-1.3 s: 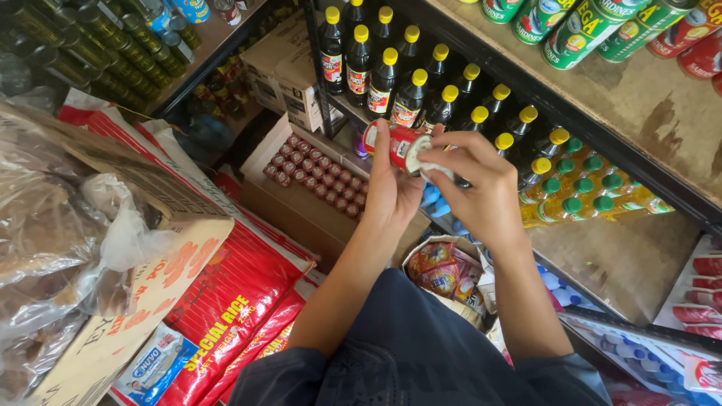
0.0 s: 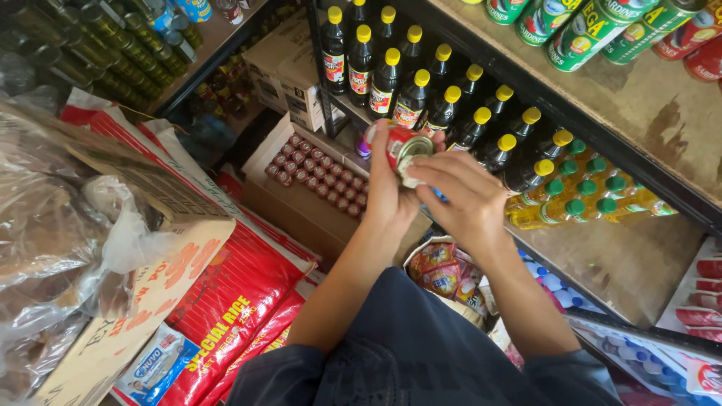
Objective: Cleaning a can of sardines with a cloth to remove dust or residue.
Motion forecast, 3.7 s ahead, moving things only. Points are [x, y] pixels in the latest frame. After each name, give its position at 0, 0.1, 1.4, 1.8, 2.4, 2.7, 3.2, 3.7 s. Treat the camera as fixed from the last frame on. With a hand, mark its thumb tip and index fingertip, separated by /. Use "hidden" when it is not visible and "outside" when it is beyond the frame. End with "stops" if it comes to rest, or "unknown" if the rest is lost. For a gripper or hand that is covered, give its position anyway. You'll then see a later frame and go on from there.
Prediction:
small white cloth: [411, 174] [418, 157] [410, 176] [408, 175] [407, 177] [409, 174] [414, 166] [414, 157]
left hand: [385, 126]/[415, 135] [380, 125]/[412, 132] [378, 124]/[416, 136] [381, 122]/[416, 133] [388, 125]/[423, 134] [388, 125]/[424, 134] [367, 112]/[404, 121] [382, 123]/[412, 131]
right hand: [417, 171]/[411, 171] [423, 159]/[416, 160] [412, 175]/[408, 173] [415, 171]/[411, 167] [412, 172]/[408, 171] [414, 170]/[408, 170] [416, 163]/[414, 161] [422, 152]/[414, 154]

